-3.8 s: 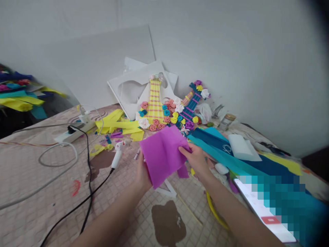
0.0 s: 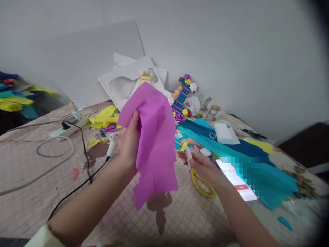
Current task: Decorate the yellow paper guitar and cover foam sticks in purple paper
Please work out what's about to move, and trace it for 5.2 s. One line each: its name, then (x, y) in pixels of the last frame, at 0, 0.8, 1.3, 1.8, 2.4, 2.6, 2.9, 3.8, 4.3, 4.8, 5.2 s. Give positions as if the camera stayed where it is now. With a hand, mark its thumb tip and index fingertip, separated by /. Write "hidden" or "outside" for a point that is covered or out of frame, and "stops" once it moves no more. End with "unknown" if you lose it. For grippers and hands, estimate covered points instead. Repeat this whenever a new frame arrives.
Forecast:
white foam stick: (189, 157) (172, 153) (169, 155) (167, 174) (169, 176) (169, 176) (167, 172) (169, 169) (169, 170) (172, 177) (173, 178)
white foam stick: (188, 154) (174, 151) (171, 155) (171, 170) (179, 165) stops
right hand: (188, 159)/(181, 153) (177, 155)/(174, 154) (174, 159)/(172, 159) (172, 172)/(171, 174) (182, 169)/(180, 168) (177, 174)/(177, 175) (175, 178)/(175, 178) (175, 179)/(174, 180) (176, 181)/(175, 180) (178, 184)/(174, 180) (179, 186)/(176, 184)

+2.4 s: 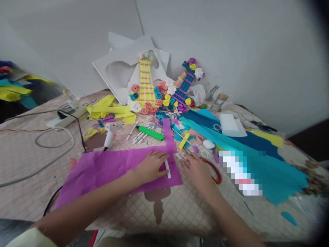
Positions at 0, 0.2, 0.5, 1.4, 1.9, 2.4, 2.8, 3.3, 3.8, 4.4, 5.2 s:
white foam stick: (168, 169) (168, 169) (166, 165) (168, 161) (168, 163) (171, 170) (171, 171) (173, 173) (171, 170) (171, 169) hidden
left hand: (167, 172)/(171, 157) (169, 178)/(171, 159) (167, 175)/(170, 158) (166, 167)/(169, 151) (169, 174)/(171, 156) (171, 182)/(173, 162) (172, 185)/(174, 166) (174, 188)/(173, 169) (172, 181)/(172, 166) (172, 179)/(172, 166) (166, 173)/(171, 167)
right hand: (182, 162)/(180, 160) (177, 166)/(177, 167) (174, 170)/(174, 170) (174, 171)/(174, 172) (175, 174)/(174, 172) (177, 176)/(174, 173) (178, 178)/(175, 176) (178, 179)/(178, 186) (180, 181)/(178, 184) (177, 180)/(175, 181) (172, 182)/(170, 184)

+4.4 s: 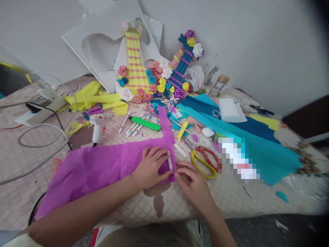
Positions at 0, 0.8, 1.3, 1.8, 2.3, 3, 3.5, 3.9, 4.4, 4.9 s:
left hand: (171, 172)/(171, 158) (165, 166)/(170, 160) (163, 164)/(172, 158) (164, 164)/(170, 159) (163, 165)/(169, 161) (163, 165)/(167, 164) (163, 164)/(168, 161) (164, 164)/(169, 160) (164, 164)/(169, 157) (163, 164)/(169, 155)
right hand: (177, 173)/(175, 174) (171, 175)/(170, 177) (171, 173)/(171, 178) (171, 174)/(171, 179) (171, 175)/(170, 179) (171, 171)/(167, 166) (170, 168)/(166, 166) (171, 169)/(166, 166) (173, 171)/(166, 163) (173, 171)/(168, 163)

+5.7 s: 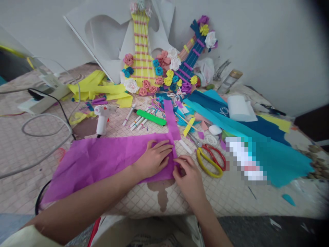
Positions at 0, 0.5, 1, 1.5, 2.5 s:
left hand: (168, 158)/(174, 152) (168, 157)/(175, 152) (168, 159)/(174, 156) (169, 160)/(174, 159) (171, 174)/(173, 158)
right hand: (178, 167)/(173, 161) (179, 167)/(173, 161) (183, 167)/(178, 159) (183, 167)/(178, 159) (213, 165)/(211, 159)

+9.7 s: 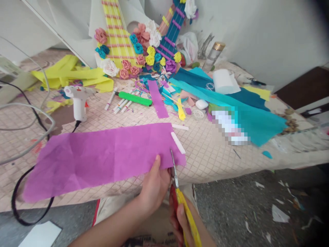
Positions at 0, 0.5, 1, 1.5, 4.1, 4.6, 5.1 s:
red and yellow scissors: (178, 191) (178, 190) (177, 188) (177, 188) (179, 184) (179, 184) (230, 167)
left hand: (160, 153)/(163, 141) (160, 154)/(167, 144) stops

